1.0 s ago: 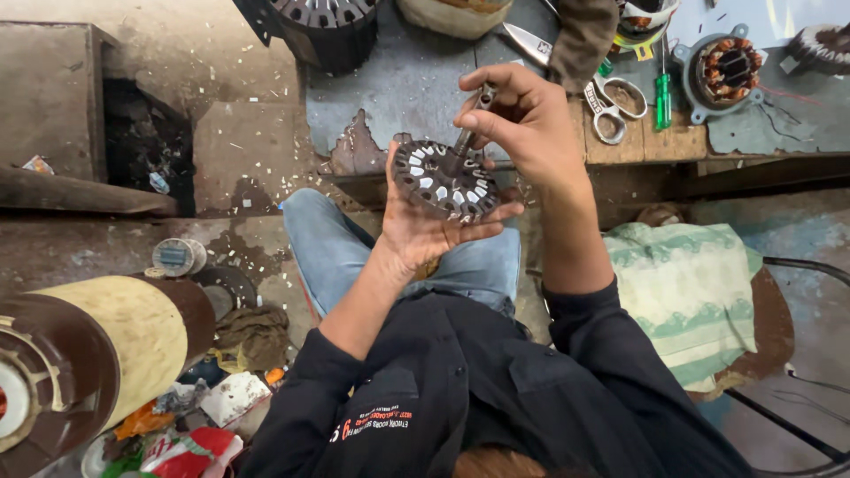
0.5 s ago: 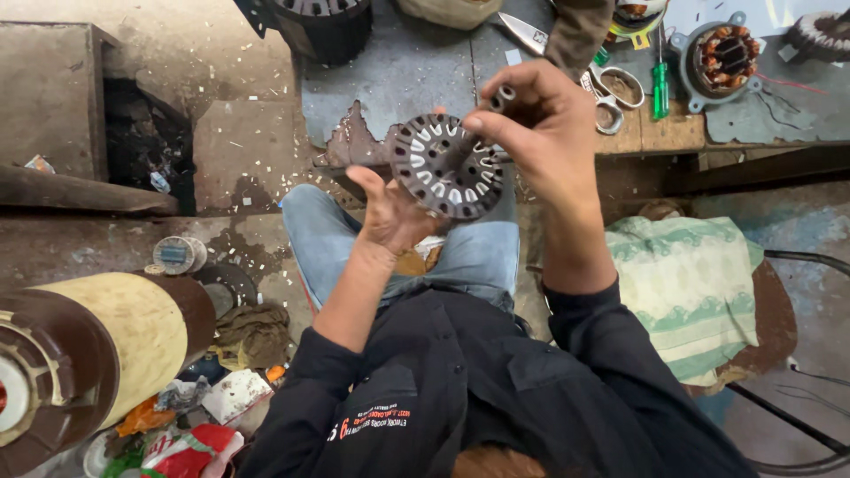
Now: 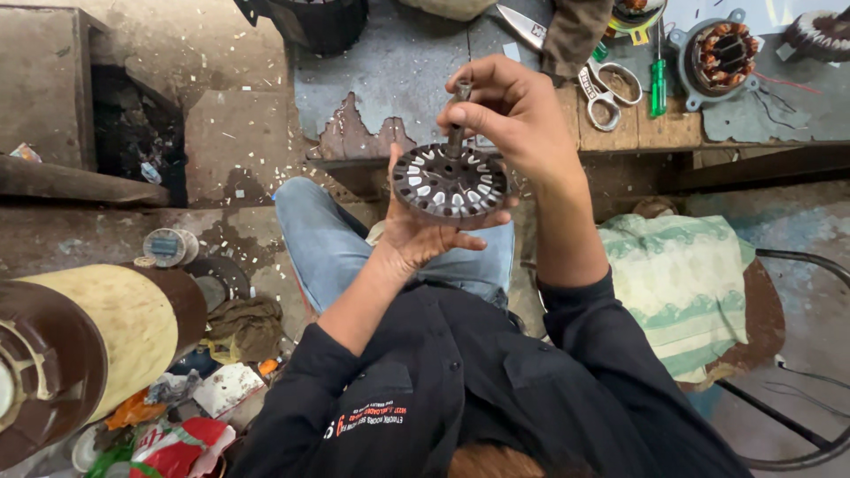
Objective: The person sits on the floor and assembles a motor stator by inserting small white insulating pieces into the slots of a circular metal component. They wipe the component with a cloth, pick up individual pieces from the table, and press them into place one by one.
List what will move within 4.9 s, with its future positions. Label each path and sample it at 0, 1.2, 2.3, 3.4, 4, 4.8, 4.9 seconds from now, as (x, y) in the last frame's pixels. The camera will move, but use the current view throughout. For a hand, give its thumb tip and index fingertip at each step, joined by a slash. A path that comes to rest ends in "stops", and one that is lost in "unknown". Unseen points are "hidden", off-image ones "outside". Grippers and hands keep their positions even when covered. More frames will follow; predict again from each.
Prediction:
round slotted metal stator with shaft and white inserts: (450, 182) (440, 162) (437, 165) (440, 168) (440, 171) (435, 227) (426, 229)
left hand: (391, 143)/(493, 159) (394, 157)/(433, 133) (397, 157)/(420, 135) (399, 154)/(429, 143) (397, 158)/(428, 145) (375, 249)/(443, 165) (372, 264)/(438, 166)
right hand: (454, 109)/(455, 86) (500, 75)/(487, 63) (484, 78)/(471, 68) (488, 82)/(470, 72) (488, 88)/(469, 77) (480, 233)/(486, 206) (476, 240)/(489, 217)

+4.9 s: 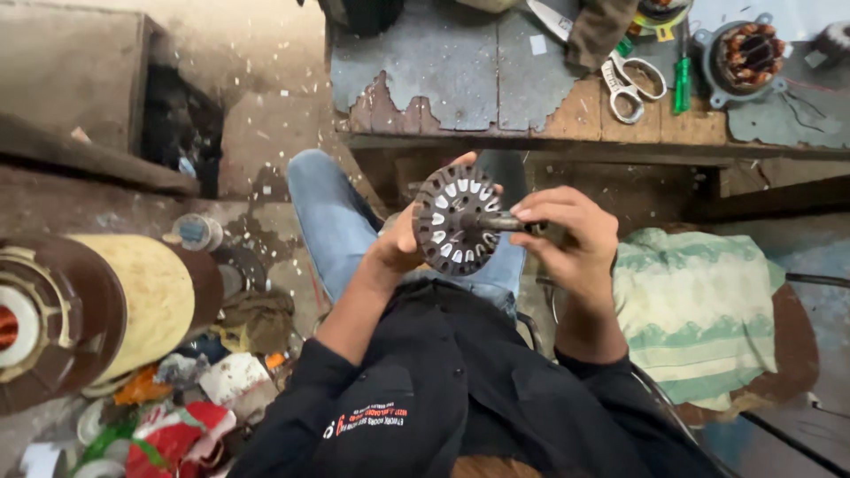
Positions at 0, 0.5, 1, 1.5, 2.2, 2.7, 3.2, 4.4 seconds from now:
round slotted metal stator with shaft and white inserts: (457, 220) (471, 262) (549, 362) (575, 358) (582, 410) (581, 449) outside (548, 419)
round slotted metal stator with shaft and white inserts: hidden outside outside (346, 157) (372, 173) (414, 224) (464, 252) (412, 333)
left hand: (401, 249)/(472, 161) (458, 299)/(482, 203) (424, 162)/(436, 114) (363, 162)/(345, 156) (407, 186)/(377, 171) (449, 253)/(423, 246) (484, 270)/(461, 271) (444, 322)/(424, 332)
right hand: (507, 234)/(521, 211) (504, 282)/(522, 272) (565, 375)/(570, 385) (570, 364)/(572, 374) (579, 421)/(579, 428) (573, 454)/(565, 466) outside (555, 436)/(562, 438)

